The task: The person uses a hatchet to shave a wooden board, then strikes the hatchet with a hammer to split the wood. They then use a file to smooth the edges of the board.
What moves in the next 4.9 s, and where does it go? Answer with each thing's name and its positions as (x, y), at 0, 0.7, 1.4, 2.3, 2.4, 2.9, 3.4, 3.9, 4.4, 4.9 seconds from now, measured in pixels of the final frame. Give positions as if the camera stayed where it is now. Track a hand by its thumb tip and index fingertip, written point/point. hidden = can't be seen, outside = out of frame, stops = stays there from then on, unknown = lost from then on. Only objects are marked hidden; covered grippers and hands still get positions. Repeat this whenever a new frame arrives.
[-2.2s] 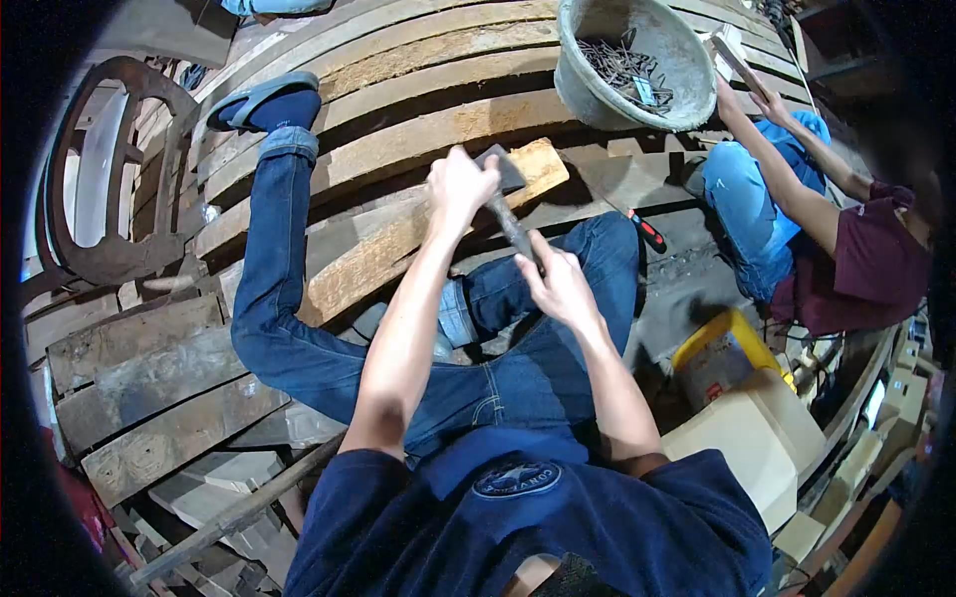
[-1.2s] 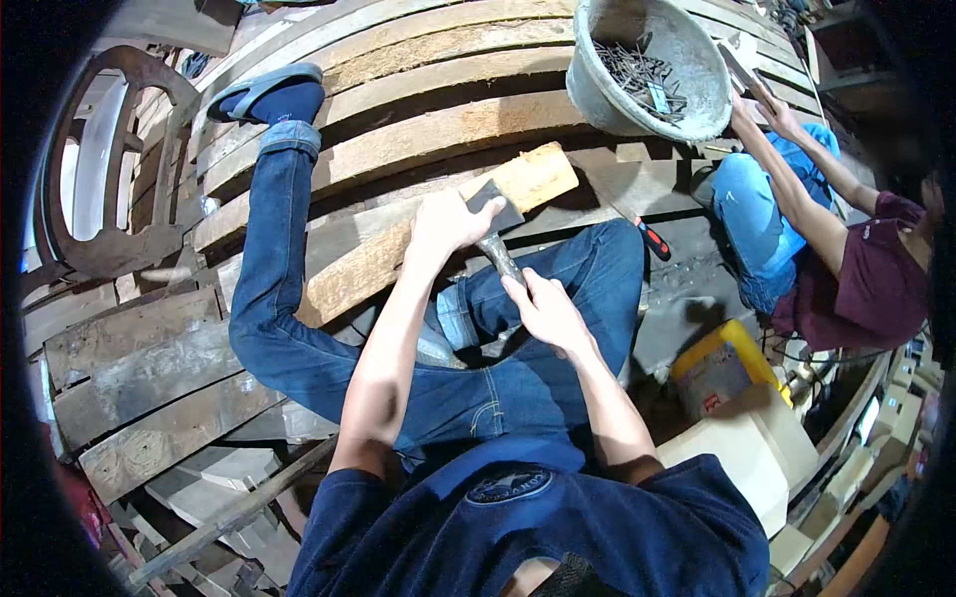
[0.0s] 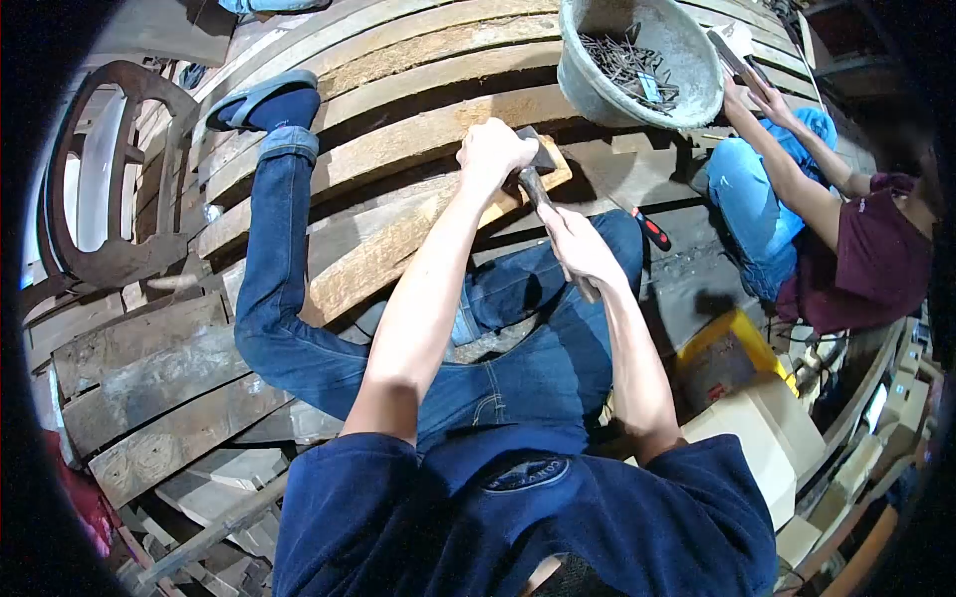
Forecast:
hatchet with wooden handle: (541, 201) (554, 197) (477, 251) (510, 272) (506, 275) (500, 258) (497, 243) (532, 204) (534, 206) (493, 199)
light wooden board: (430, 228) (430, 228) (430, 228) (420, 247) (420, 249) stops
left hand: (525, 147)/(500, 149) (545, 142)/(520, 134) (457, 190)/(434, 218) (442, 270)/(421, 222) (442, 271)/(422, 221) (444, 276)/(418, 217) (447, 279)/(422, 220) (445, 277)/(418, 220) (448, 281)/(422, 221) (443, 271)/(419, 218)
right hand: (542, 207)/(547, 235) (555, 204)/(559, 238) (479, 274)/(499, 274) (520, 305)/(542, 305) (512, 307)/(531, 309) (505, 283)/(534, 304) (494, 255)/(528, 281) (529, 204)/(554, 240) (528, 201)/(560, 235) (478, 197)/(516, 221)

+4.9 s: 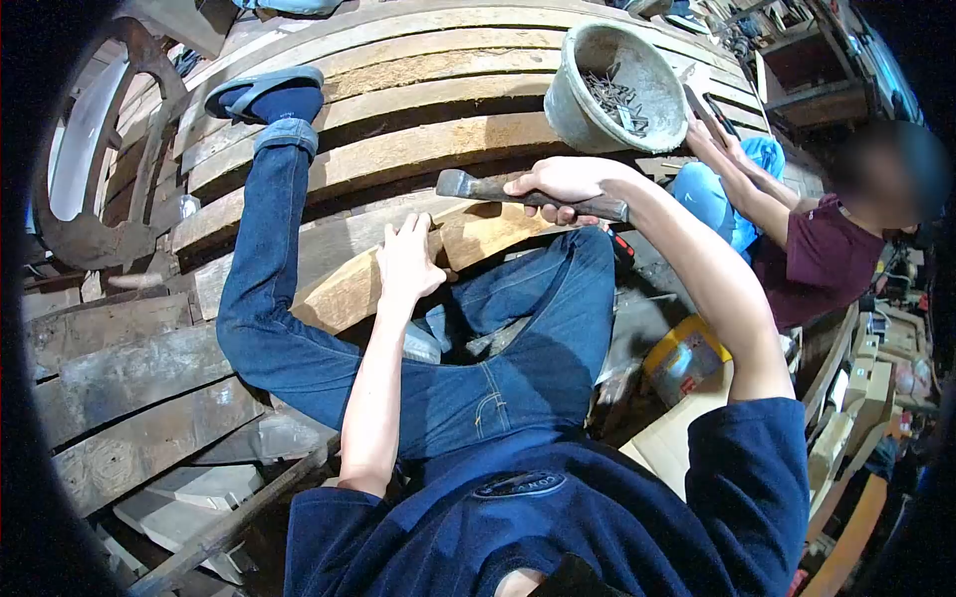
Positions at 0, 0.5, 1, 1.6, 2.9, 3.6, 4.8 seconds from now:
hatchet with wooden handle: (520, 191) (551, 173) (501, 233) (497, 242) (520, 230) (537, 205) (538, 196)
light wooden board: (429, 251) (429, 248) (426, 238) (430, 234) (438, 225) stops
left hand: (443, 270)/(426, 218) (449, 273)/(428, 222) (445, 253)/(418, 204) (448, 248)/(423, 202) (496, 158)/(496, 143) (510, 140)/(520, 134) (495, 131)/(503, 129)
right hand: (508, 187)/(537, 211) (544, 169)/(570, 192) (502, 245)/(525, 255) (501, 260)/(516, 268) (519, 259)/(520, 256) (536, 232)/(537, 231) (539, 202)/(541, 213)

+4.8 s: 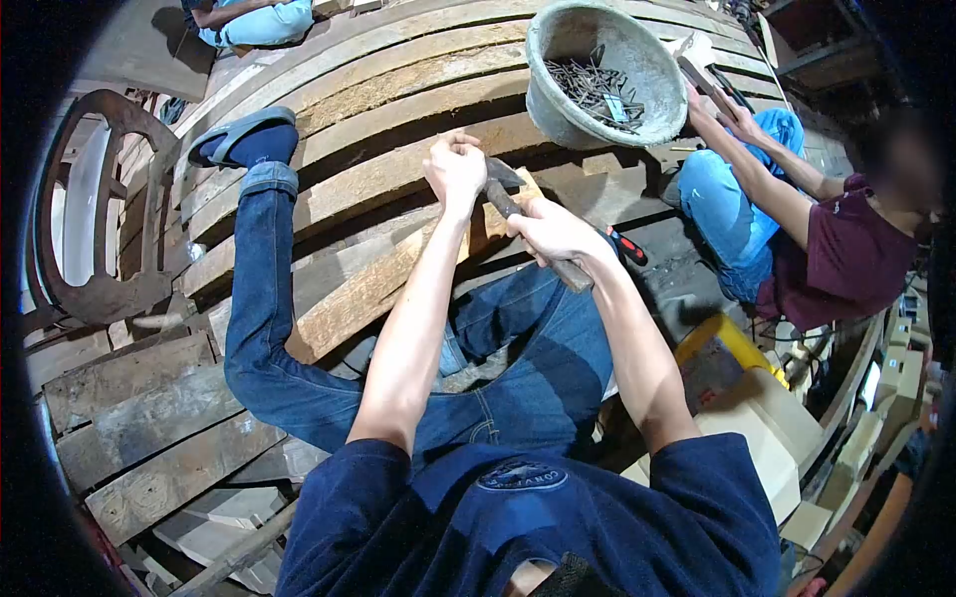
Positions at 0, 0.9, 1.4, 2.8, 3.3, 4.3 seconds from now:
hatchet with wooden handle: (515, 216) (552, 224) (529, 275) (478, 283) (469, 273) (500, 226)
left hand: (463, 148)/(472, 144) (494, 147)/(498, 141) (444, 281)/(412, 222) (450, 233)/(429, 257) (438, 225)/(420, 251) (483, 177)/(455, 194)
right hand: (511, 227)/(518, 237) (554, 247)/(554, 250) (536, 313)/(541, 292) (493, 317)/(497, 302) (474, 295)/(496, 289) (499, 248)/(513, 254)

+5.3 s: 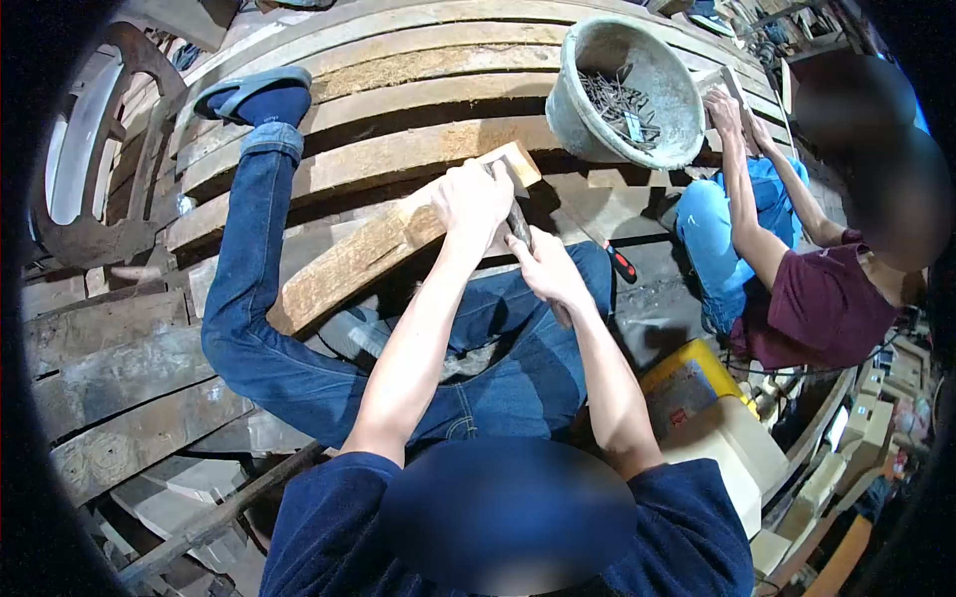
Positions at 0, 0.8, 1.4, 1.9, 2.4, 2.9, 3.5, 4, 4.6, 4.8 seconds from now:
hatchet with wooden handle: (518, 224) (541, 216) (485, 256) (550, 223) (517, 239) (509, 244) (535, 214) (533, 220) (536, 226) (507, 249)
left hand: (499, 162)/(475, 179) (527, 149)/(501, 167) (454, 186)/(435, 209) (527, 157)/(505, 173) (491, 182)/(467, 198) (482, 186)/(457, 207) (510, 146)/(489, 169) (512, 155)/(490, 172) (516, 152)/(492, 173) (484, 178)/(460, 197)
right hand: (509, 238)/(523, 250) (531, 231)/(544, 240) (494, 283)/(511, 274) (550, 246)/(564, 248) (526, 267)/(542, 264) (523, 274)/(538, 274) (540, 234)/(551, 240) (541, 243)/(548, 247) (540, 252)/(552, 254) (514, 276)/(530, 278)

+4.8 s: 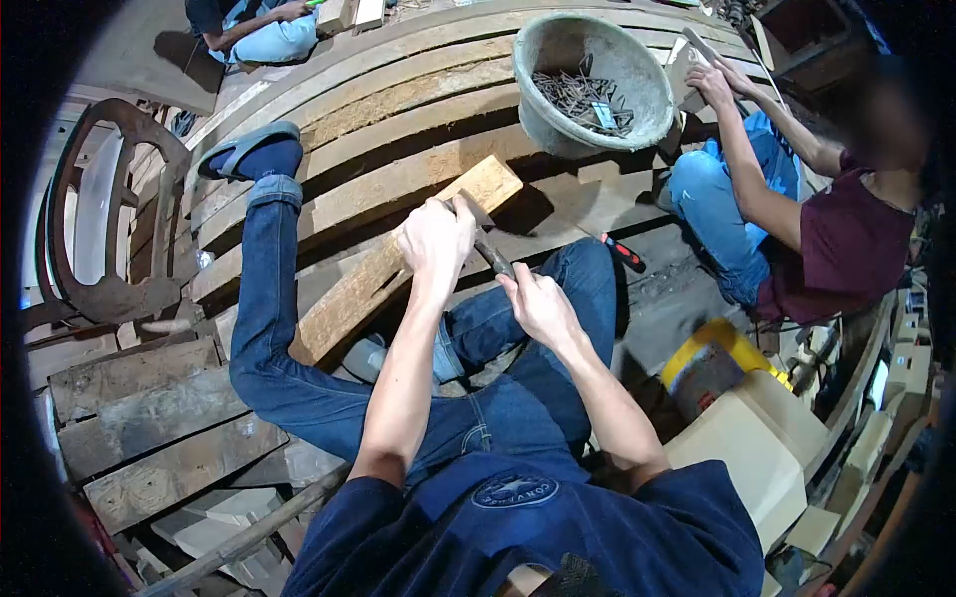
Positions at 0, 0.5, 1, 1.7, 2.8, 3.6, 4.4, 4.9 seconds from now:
hatchet with wooden handle: (493, 255) (512, 228) (527, 200) (387, 124) (376, 160) stops
left hand: (456, 193)/(441, 215) (476, 170)/(461, 195) (495, 145)/(473, 168) (354, 234)/(347, 244) (306, 254)/(288, 245) (307, 293)/(280, 255) (300, 308)/(272, 274) (346, 355)/(300, 292)
right hand: (502, 280)/(520, 280) (516, 249)/(534, 251) (532, 218)/(552, 224) (392, 136)/(415, 129) (555, 260)/(558, 260) (448, 296)/(433, 243) (460, 292)/(440, 240) (452, 299)/(443, 241)

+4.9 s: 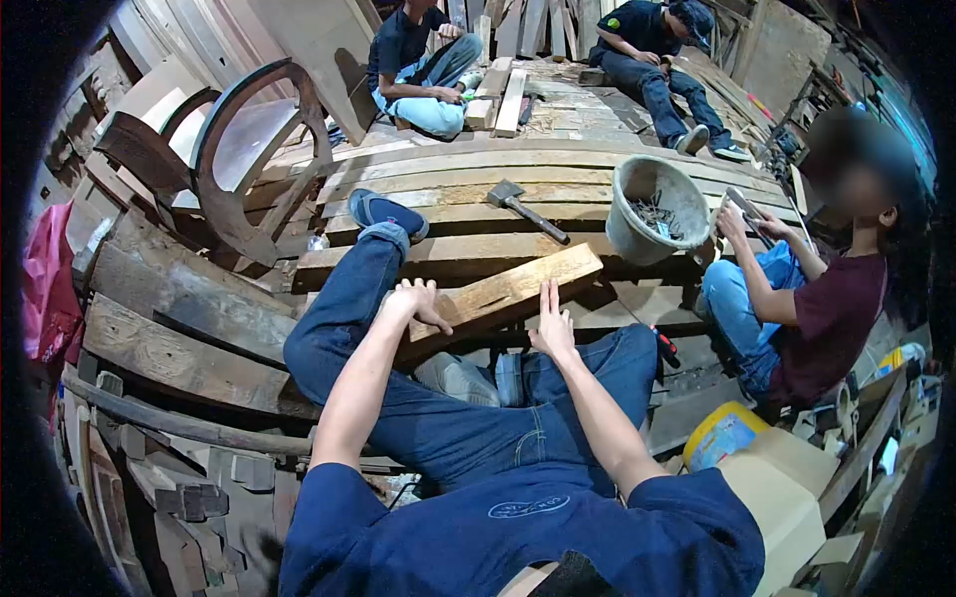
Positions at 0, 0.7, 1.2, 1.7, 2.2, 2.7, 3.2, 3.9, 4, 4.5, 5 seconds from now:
light wooden board: (490, 300) (491, 303) (494, 299) (501, 279) (502, 281) (504, 275) (496, 280) stops
file with red and black handle: (650, 328) (650, 328) (650, 328) (650, 328) (650, 328) (650, 328) (650, 328) (667, 329) (664, 332) (651, 312) (600, 301)
left hand: (448, 337)/(425, 284) (454, 336)/(444, 290) (462, 338)/(451, 292) (499, 314)/(469, 261) (481, 319)/(460, 278) (471, 317)/(463, 271) stops
right hand: (537, 332)/(548, 281) (531, 325)/(555, 302) (489, 307)/(543, 303) (517, 300)/(539, 277) (537, 325)/(549, 310) (540, 324)/(549, 313) (532, 324)/(539, 313) (671, 328)/(678, 326) (667, 333)/(674, 332) (671, 325)/(675, 328) (633, 335)/(633, 332)

